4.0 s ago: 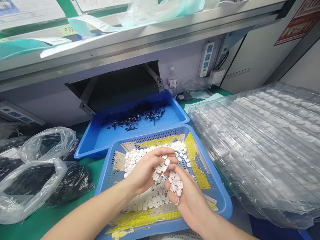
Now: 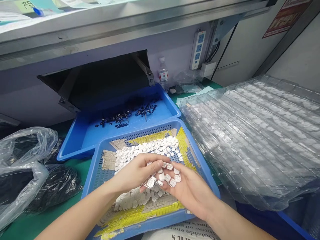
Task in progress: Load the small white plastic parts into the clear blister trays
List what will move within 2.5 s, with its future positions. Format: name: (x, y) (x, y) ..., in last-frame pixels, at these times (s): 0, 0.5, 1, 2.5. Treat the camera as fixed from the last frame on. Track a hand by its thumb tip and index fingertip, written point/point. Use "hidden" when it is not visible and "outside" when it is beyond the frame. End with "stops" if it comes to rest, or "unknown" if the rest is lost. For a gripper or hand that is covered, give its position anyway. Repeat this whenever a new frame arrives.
handful of small white plastic parts: (164, 176) (166, 176) (165, 177) (186, 175)
left hand: (166, 163)/(171, 162) (163, 153)/(167, 156) (163, 154)/(168, 160) (160, 192)/(166, 195)
right hand: (170, 160)/(163, 162) (169, 163)/(162, 165) (166, 161)/(157, 166) (179, 158)/(177, 158)

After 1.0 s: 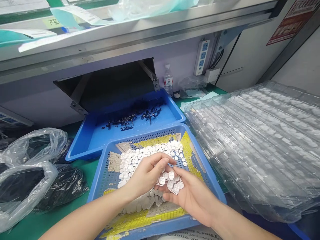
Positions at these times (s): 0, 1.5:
handful of small white plastic parts: (170, 181) (192, 180)
left hand: (169, 158)/(174, 164) (164, 197)/(170, 200)
right hand: (172, 165)/(163, 170) (184, 163)/(183, 162)

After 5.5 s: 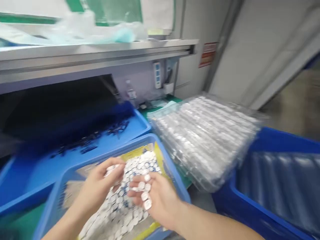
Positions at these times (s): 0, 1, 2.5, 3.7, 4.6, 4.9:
handful of small white plastic parts: (144, 191) (141, 186) (131, 187) (129, 190) (144, 191) (196, 107)
right hand: (145, 172)/(133, 179) (143, 172)/(133, 176) (142, 173)/(143, 177) (133, 177)/(136, 181) (140, 195)/(135, 190) (185, 110)/(185, 110)

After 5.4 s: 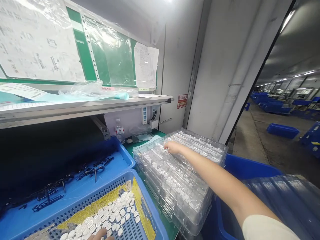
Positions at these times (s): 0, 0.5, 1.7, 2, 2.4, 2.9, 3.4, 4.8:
handful of small white plastic parts: hidden hidden outside outside (108, 235) (120, 233) outside (130, 236)
right hand: (161, 145)/(161, 144) (147, 239)/(137, 211) (120, 221)/(112, 231) (111, 233)/outside (113, 226)/outside (120, 219)/(123, 231) (119, 219)/(110, 234) (125, 218)/(122, 219)

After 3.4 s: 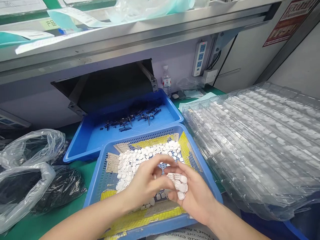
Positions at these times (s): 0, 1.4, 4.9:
handful of small white plastic parts: (178, 184) (184, 178) hidden
left hand: (171, 169)/(171, 162) (148, 173)/(153, 168) (170, 171)/(169, 171)
right hand: (174, 162)/(167, 169) (180, 163)/(176, 162) (171, 167)/(164, 169)

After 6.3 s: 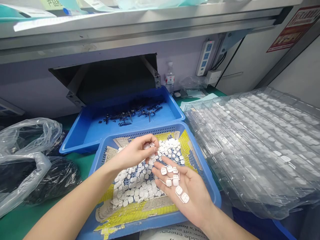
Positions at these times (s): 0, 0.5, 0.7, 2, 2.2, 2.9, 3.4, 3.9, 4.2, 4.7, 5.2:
handful of small white plastic parts: (173, 179) (173, 177) (174, 177) (177, 179) (172, 183) (172, 175) (171, 177) (208, 182) (238, 103) (225, 114) hidden
left hand: (158, 148)/(158, 149) (160, 148)/(157, 149) (161, 150)/(158, 150) (168, 157)/(166, 161) (173, 158)/(168, 165) (154, 137)/(170, 158) (164, 172)/(175, 162) unknown
right hand: (175, 165)/(162, 156) (175, 161)/(164, 156) (176, 161)/(164, 156) (179, 175)/(179, 176) (167, 167)/(166, 175) (168, 169)/(169, 176) (161, 168)/(161, 176) (204, 172)/(195, 173) (227, 101)/(226, 105) (231, 127)/(225, 122) (187, 190)/(180, 166)

